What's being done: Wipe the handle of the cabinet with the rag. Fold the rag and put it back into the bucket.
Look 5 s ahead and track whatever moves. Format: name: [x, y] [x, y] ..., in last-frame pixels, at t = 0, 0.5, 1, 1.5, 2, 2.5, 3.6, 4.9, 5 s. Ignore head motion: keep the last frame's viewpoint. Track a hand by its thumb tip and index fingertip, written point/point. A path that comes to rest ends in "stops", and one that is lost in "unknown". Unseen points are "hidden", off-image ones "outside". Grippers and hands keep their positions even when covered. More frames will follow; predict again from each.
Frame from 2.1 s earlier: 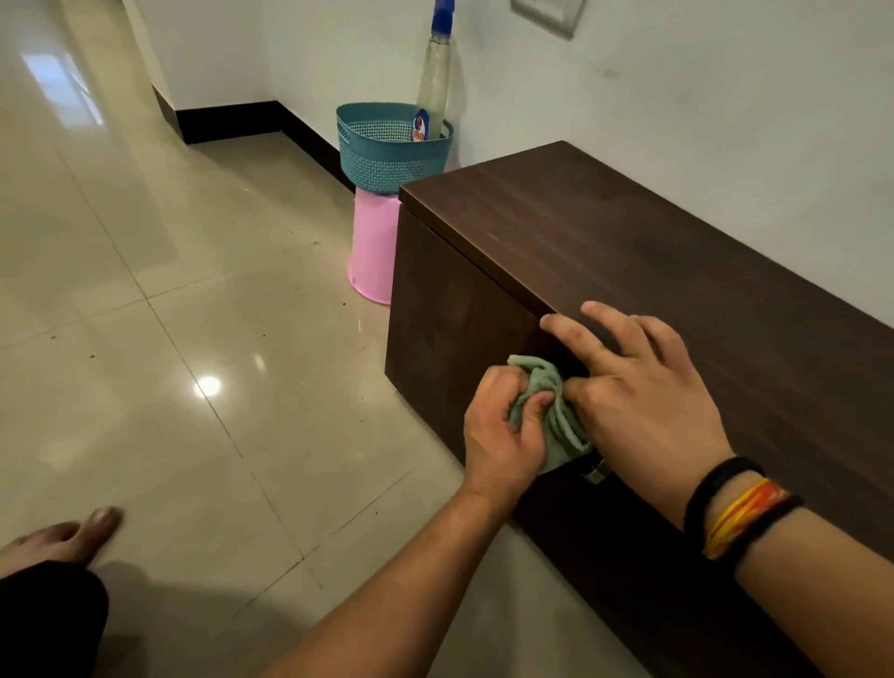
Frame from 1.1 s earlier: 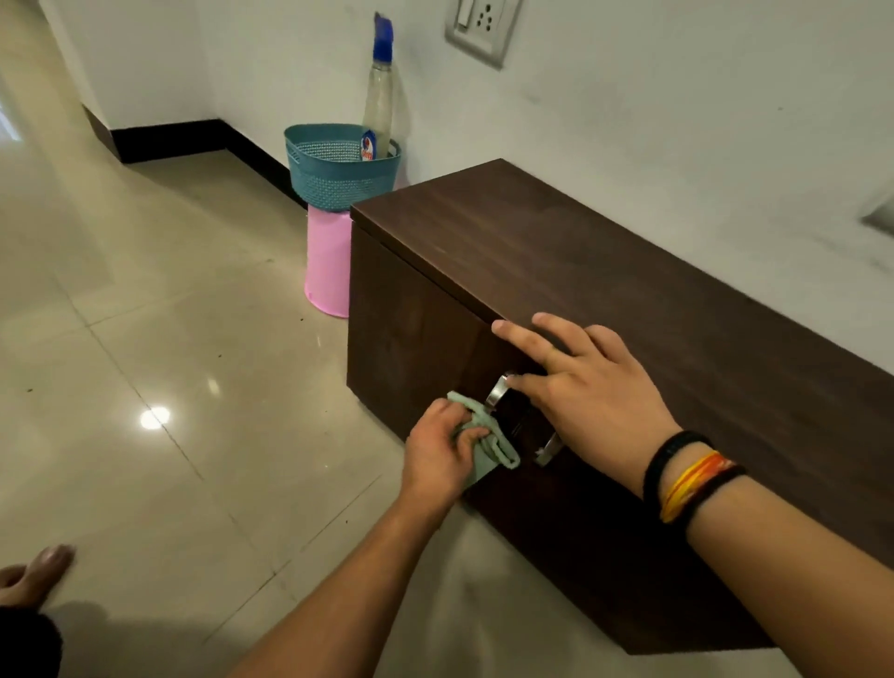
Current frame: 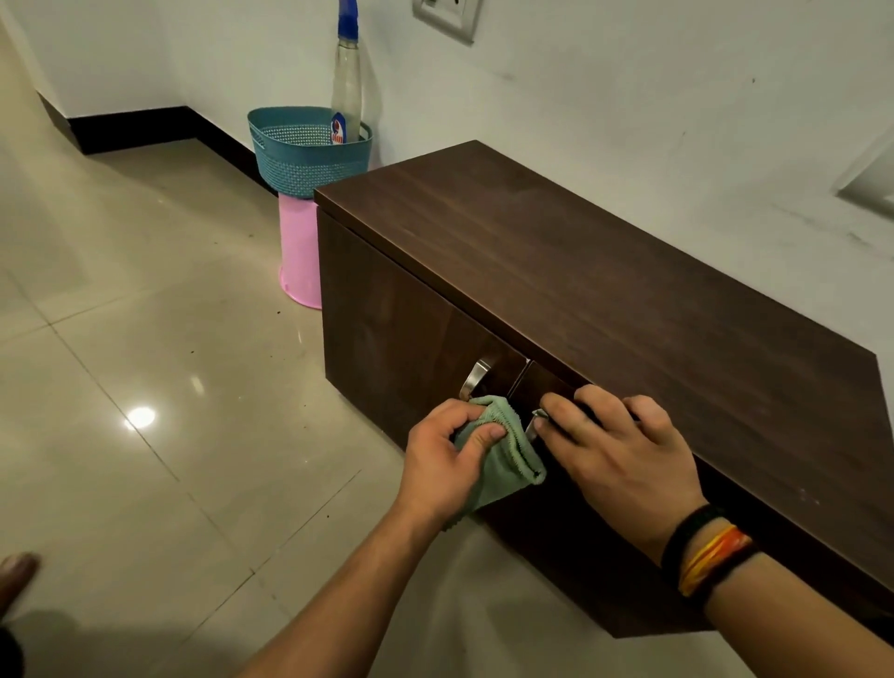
green cloth rag: [500, 454] [525, 459] [529, 454] [519, 458] [529, 454] [530, 454] [528, 451] [592, 163] [606, 126]
left hand: [499, 422]/[498, 419] [513, 446]/[512, 445] [523, 439]/[518, 439] [511, 447]/[512, 443] [519, 444]/[513, 449] [524, 444]/[518, 444] [524, 451]/[522, 438] [606, 139]/[579, 120] [653, 64]/[598, 30]
right hand: [578, 423]/[555, 411] [576, 420]/[563, 416] [580, 419]/[568, 418] [580, 431]/[567, 414] [578, 426]/[566, 414] [576, 422]/[568, 418] [575, 421]/[567, 424] [612, 147]/[577, 184] [615, 111]/[611, 111]

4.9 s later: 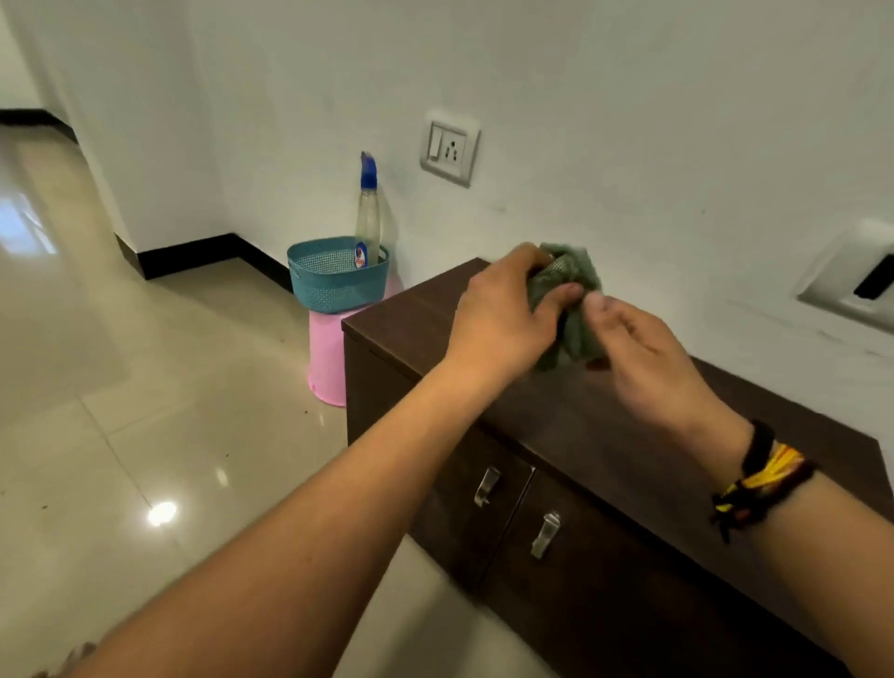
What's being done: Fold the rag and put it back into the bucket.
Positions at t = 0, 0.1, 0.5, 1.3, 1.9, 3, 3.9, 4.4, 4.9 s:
green cloth rag: [566, 305] [574, 274] [715, 190] [694, 126] [746, 133] [686, 183] [693, 137] [568, 197] [412, 176]
left hand: [575, 286]/[553, 270] [604, 231]/[560, 205] [699, 89]/[645, 115] outside outside/[761, 52] [726, 107]/[715, 92] [621, 110]/[664, 64] [547, 175]/[548, 170] [405, 150]/[411, 141]
right hand: [577, 299]/[556, 318] [577, 270]/[577, 263] [795, 93]/[763, 93] [732, 104]/[692, 129] [747, 90]/[739, 88] [745, 155]/[731, 125] [743, 126]/[716, 89] [675, 166]/[618, 137] [430, 181]/[446, 190]

